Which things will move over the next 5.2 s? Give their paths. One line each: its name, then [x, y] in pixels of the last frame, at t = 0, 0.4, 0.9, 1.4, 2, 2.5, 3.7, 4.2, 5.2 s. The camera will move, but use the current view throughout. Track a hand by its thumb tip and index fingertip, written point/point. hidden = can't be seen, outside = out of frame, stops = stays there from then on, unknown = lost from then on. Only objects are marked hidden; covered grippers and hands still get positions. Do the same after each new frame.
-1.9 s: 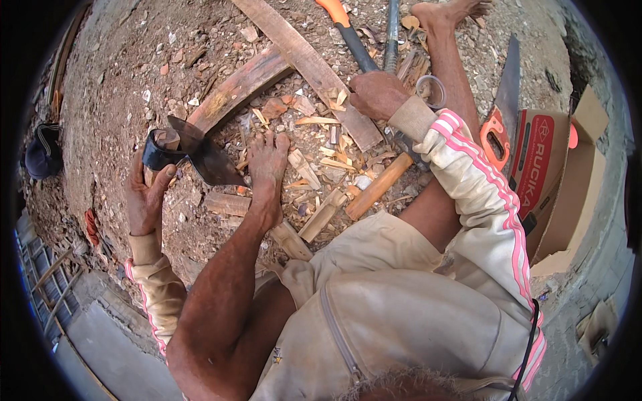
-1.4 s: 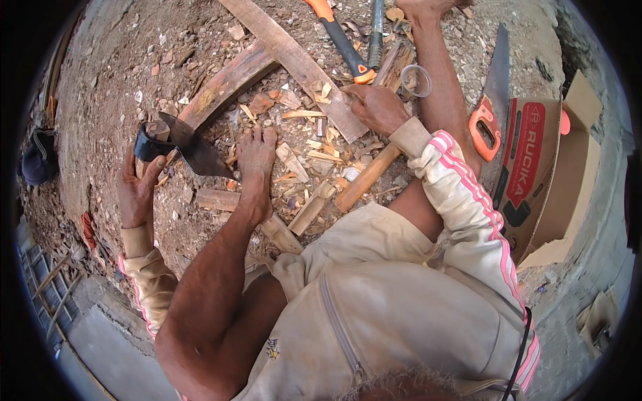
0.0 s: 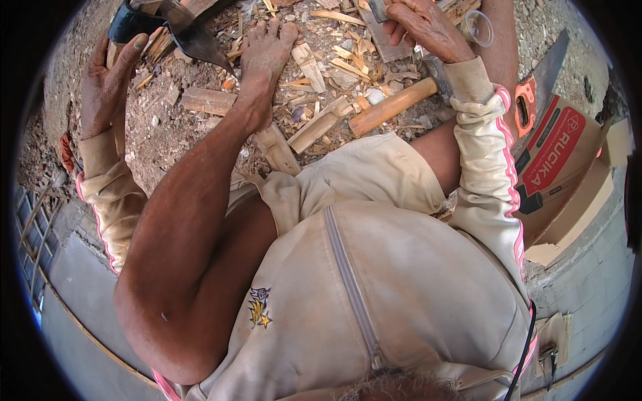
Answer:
hoe with blue blade and wooden handle: [135, 20] [140, 20] [135, 28] [136, 25] [141, 23] [144, 17] [158, 1] hidden hidden
small flat brown wedge: hidden hidden hidden hidden hidden hidden [424, 50] [405, 65] outside
small dark grey wedge: [378, 10] [337, 28] stops
left hand: [138, 40]/[131, 20] [144, 37]/[134, 19] [140, 45]/[135, 27] [140, 42]/[134, 25] [145, 38]/[135, 20] [154, 34]/[144, 16] [166, 24]/[149, 4] unknown
right hand: [382, 18]/[376, 11] [381, 38]/[382, 39] [370, 75]/[380, 72] [383, 58]/[403, 48] [454, 56]/[454, 53] [456, 55]/[450, 45] [438, 57]/[412, 59] [419, 69]/[406, 70] outside

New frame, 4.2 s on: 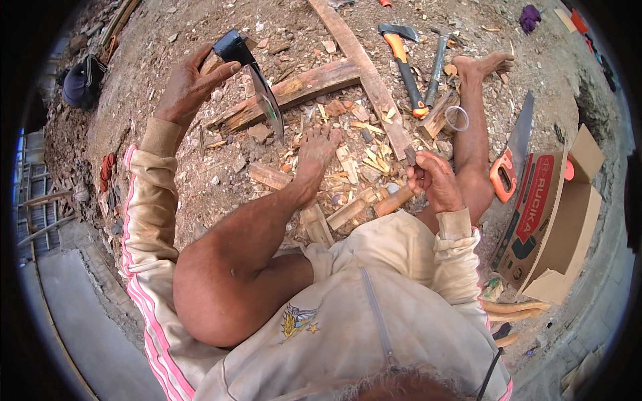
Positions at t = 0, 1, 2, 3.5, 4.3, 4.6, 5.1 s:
hoe with blue blade and wooden handle: [233, 48] [261, 28] [265, 22] [270, 47] [303, 41] [307, 43] [313, 42]
small flat brown wedge: [410, 155] [405, 81] hidden [353, 59] [357, 52] stops
left hand: [239, 66]/[232, 56] [364, 62]/[355, 48] [365, 58]/[361, 46] [353, 87]/[348, 74] [358, 66]/[350, 56] stops
right hand: [419, 157]/[411, 159] [413, 86]/[409, 82] [375, 45]/[374, 42] [348, 50]/[353, 53] [359, 45]/[362, 46] [355, 47]/[358, 48] [356, 49]/[361, 49]

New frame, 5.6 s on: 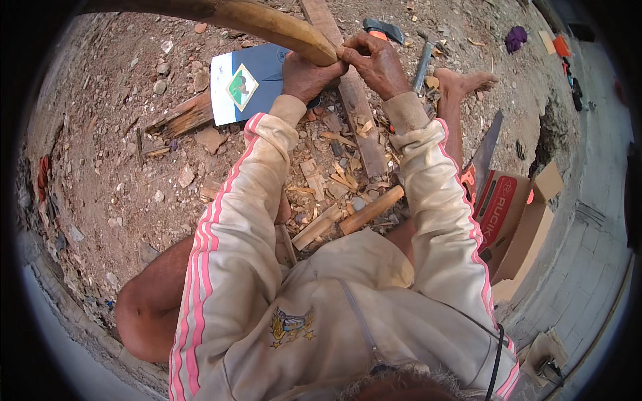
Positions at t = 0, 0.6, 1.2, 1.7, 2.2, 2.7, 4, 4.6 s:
hoe with blue blade and wooden handle: [281, 29] [280, 32] [286, 34] [293, 34] [285, 31] [300, 34] [279, 34] [284, 28]
orange and black hatchet: [379, 38] [379, 38] [379, 38] [379, 38] [379, 38] [379, 38] [418, 68] [367, 42]
right hand: [340, 52]/[344, 51] [343, 52]/[342, 48] [346, 56]/[343, 46] [354, 53]/[350, 47] [343, 53]/[343, 50] [344, 48]/[345, 50] [402, 85]/[405, 79] [346, 49]/[355, 57]

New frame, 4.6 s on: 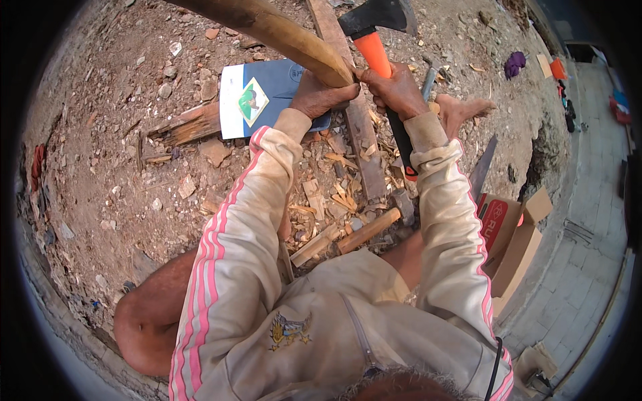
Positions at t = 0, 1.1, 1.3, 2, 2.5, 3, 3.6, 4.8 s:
hoe with blue blade and wooden handle: [299, 45] [305, 47] [310, 45] [291, 50] [285, 53] [271, 54] [208, 39] [204, 76]
orange and black hatchet: [380, 68] [376, 67] [378, 64] [375, 71] [402, 92] [377, 133] [396, 95] [315, 66]
small flat brown wedge: hidden hidden hidden hidden hidden [353, 140] [360, 91] [264, 67]
left hand: [358, 91]/[352, 72] [359, 90]/[352, 73] [361, 88]/[355, 74] [358, 93]/[353, 71] [353, 84]/[344, 61] [364, 118]/[357, 73] [332, 99]/[318, 67] [215, 103]/[206, 52]
right hand: [358, 73]/[366, 81] [362, 76]/[367, 84] [363, 75]/[368, 79] [355, 75]/[359, 81] [383, 91]/[383, 97] [363, 137]/[360, 141] [376, 94]/[374, 95] [287, 64]/[277, 69]

